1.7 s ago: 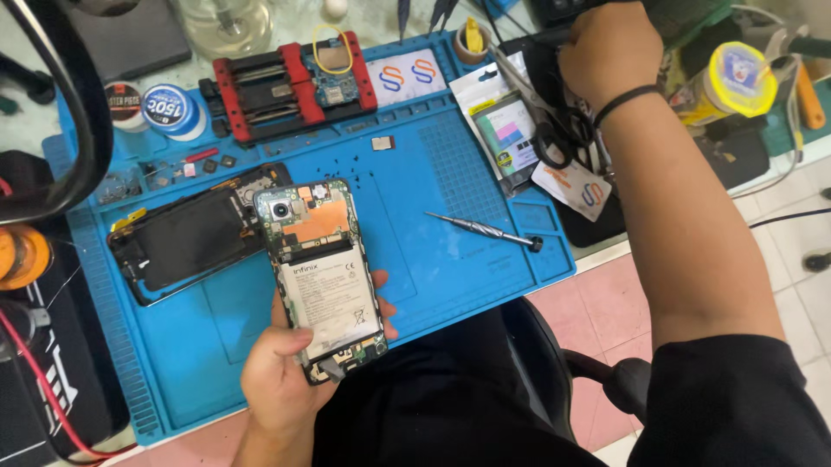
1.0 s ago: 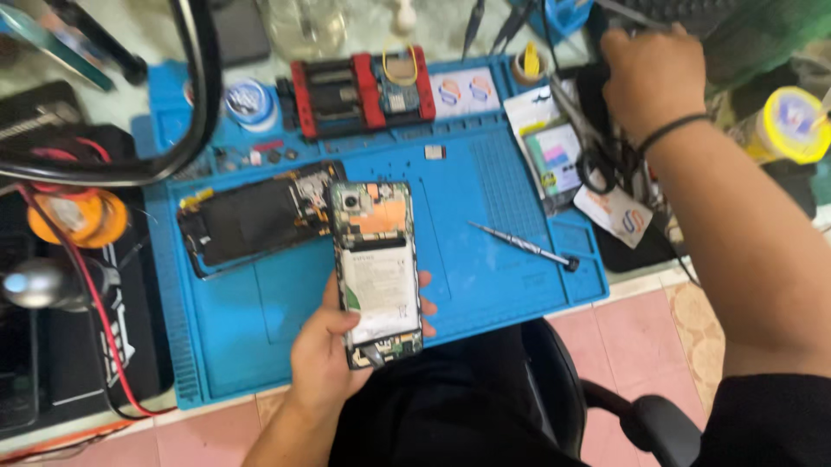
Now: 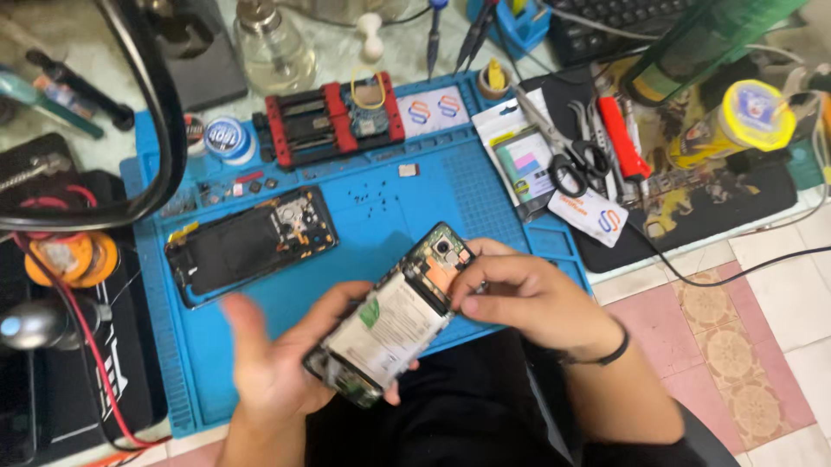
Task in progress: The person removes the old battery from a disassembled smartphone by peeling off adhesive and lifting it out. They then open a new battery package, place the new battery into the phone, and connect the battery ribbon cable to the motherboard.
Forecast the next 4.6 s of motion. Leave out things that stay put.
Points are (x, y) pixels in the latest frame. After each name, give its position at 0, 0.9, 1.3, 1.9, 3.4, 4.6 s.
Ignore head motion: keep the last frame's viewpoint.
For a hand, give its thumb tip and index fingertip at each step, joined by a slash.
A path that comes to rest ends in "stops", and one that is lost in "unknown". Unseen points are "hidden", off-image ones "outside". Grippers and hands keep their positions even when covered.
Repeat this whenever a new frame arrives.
opened smartphone with white battery: (391, 315) (364, 281) (370, 284) (370, 288) (373, 282) (344, 279)
thin metal pry pick: (480, 287) (416, 283) (401, 256) (399, 260) (397, 257) (369, 253)
green adhesive pull tab: (369, 313) (401, 264) hidden hidden hidden hidden
left hand: (228, 302)/(388, 291) (372, 282)/(370, 262) (388, 287)/(387, 262) (390, 290)/(385, 261) (390, 293)/(387, 258) (374, 273)/(363, 246)
right hand: (464, 308)/(458, 307) (432, 299)/(436, 279) (408, 261)/(419, 253) (410, 267)/(416, 259) (401, 265)/(415, 258) (383, 257)/(391, 256)

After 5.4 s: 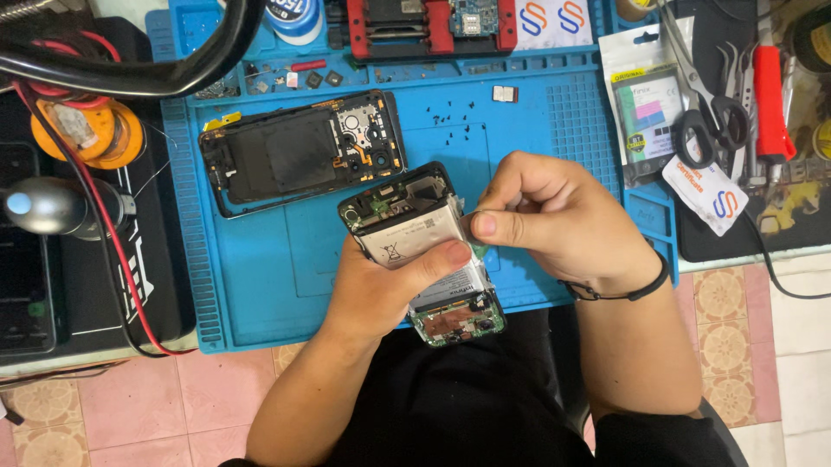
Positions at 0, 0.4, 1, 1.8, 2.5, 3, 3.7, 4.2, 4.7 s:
opened smartphone with white battery: (422, 254) (420, 258) (435, 259) (417, 262) (482, 236) (483, 281) (474, 264) (444, 257) (418, 251)
thin metal pry pick: (467, 223) (465, 226) (490, 234) (578, 194) (644, 164) stops
green adhesive pull tab: (479, 250) (476, 255) hidden hidden hidden (487, 347) (509, 334) hidden hidden
left hand: (460, 253)/(450, 215) (458, 258)/(448, 217) (480, 257)/(472, 224) (418, 259)/(405, 219) (325, 281)/(437, 219) (460, 310)/(475, 218) (473, 333)/(449, 234) unknown
right hand: (487, 222)/(497, 220) (487, 226)/(497, 223) (494, 228)/(505, 226) (643, 134)/(658, 137) (602, 240)/(576, 198) (559, 268)/(562, 222) (511, 338)/(505, 310) unknown

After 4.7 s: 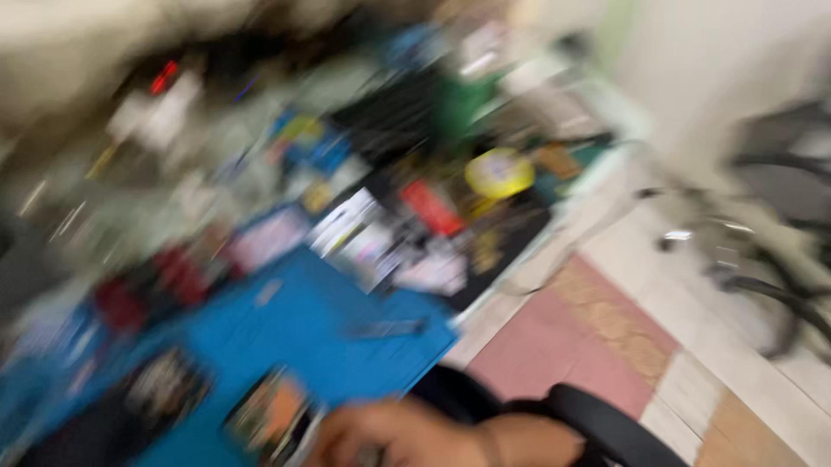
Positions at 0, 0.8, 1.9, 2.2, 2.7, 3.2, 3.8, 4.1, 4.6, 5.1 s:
opened smartphone with white battery: (275, 422) outside outside outside outside outside (294, 431) (249, 458) (225, 464) (241, 459)
green adhesive pull tab: hidden hidden hidden outside (415, 463) (382, 391) stops
left hand: (338, 439)/(272, 383) outside outside outside outside/(217, 440) outside/(192, 440) outside/(280, 414) outside/(276, 403) outside/(240, 413) outside/(255, 409)
right hand: outside/(303, 459) outside outside outside (377, 404)/(402, 387) outside/(318, 445) (305, 334)/(260, 332) (352, 379)/(344, 363) (393, 398)/(384, 390) (325, 247)/(308, 230)

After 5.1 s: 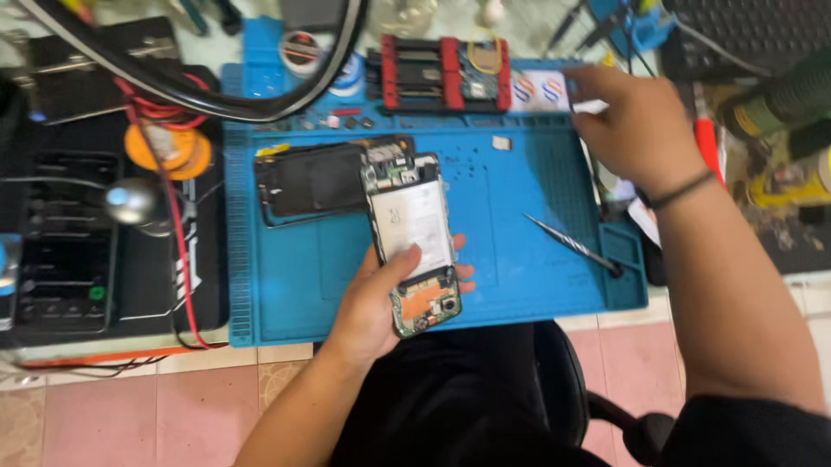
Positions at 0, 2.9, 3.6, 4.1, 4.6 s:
opened smartphone with white battery: (412, 244) (432, 200) (425, 258) (422, 260) (410, 251)
left hand: (412, 247)/(435, 216) (455, 237)/(463, 221) (437, 272)/(442, 248) (437, 276)/(447, 250) (425, 260)/(426, 238)
right hand: (580, 116)/(577, 89) (463, 205)/(470, 198) (481, 256)/(487, 256) (478, 263)/(472, 259) (466, 251)/(472, 252)

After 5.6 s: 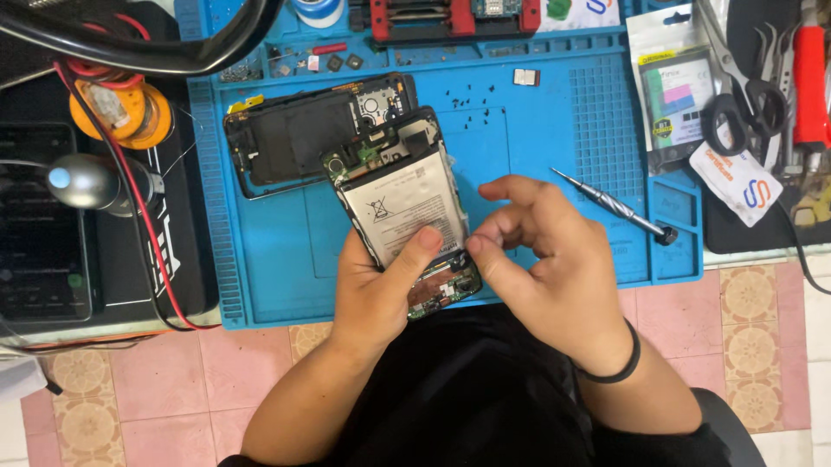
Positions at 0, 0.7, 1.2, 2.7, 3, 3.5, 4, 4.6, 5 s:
thin metal pry pick: (469, 243) (519, 210) (518, 213) (462, 206) (461, 213) (462, 224) stops
left hand: (427, 232)/(426, 204) (408, 235)/(412, 203) (413, 231)/(417, 198) (426, 237)/(431, 209) (418, 233)/(421, 203) (421, 234)/(424, 206) (423, 235)/(430, 207) (424, 235)/(431, 207) (431, 240)/(437, 213)
right hand: (474, 244)/(489, 190) (547, 220)/(546, 190) (526, 222)/(534, 203) (469, 212)/(484, 202) (471, 218)/(485, 209) (475, 234)/(485, 220) (478, 221)/(490, 213) (468, 227)/(481, 223) (469, 229)/(483, 214)

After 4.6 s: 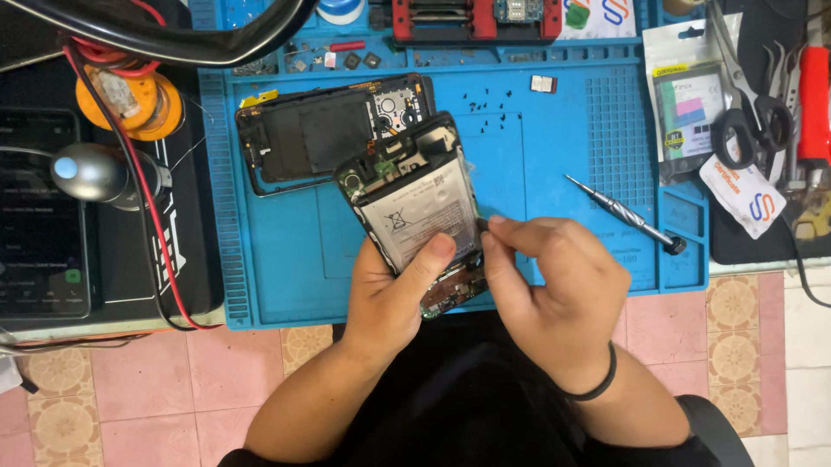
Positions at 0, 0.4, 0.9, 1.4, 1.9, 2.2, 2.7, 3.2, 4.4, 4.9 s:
opened smartphone with white battery: (415, 217) (419, 219) (426, 229) (427, 230) (431, 221) (450, 222) (466, 216) (462, 213) (453, 184) (454, 186)
thin metal pry pick: (483, 226) (484, 228) (493, 252) (492, 251) (498, 238) (493, 255) (505, 245) (498, 240) (524, 188) (525, 172)
left hand: (442, 242)/(448, 214) (449, 247)/(453, 220) (448, 251)/(445, 210) (450, 253)/(449, 209) (455, 237)/(437, 194) (485, 229)/(443, 155) (500, 227)/(465, 141) (493, 223)/(459, 137) (482, 202)/(407, 139) (491, 210)/(414, 146)
right hand: (490, 235)/(505, 232) (489, 238)/(505, 222) (504, 256)/(488, 240) (505, 255)/(499, 253) (496, 250)/(492, 228) (495, 269)/(503, 232) (510, 257)/(513, 241) (504, 253)/(511, 243) (533, 193)/(548, 186) (536, 176)/(549, 178)

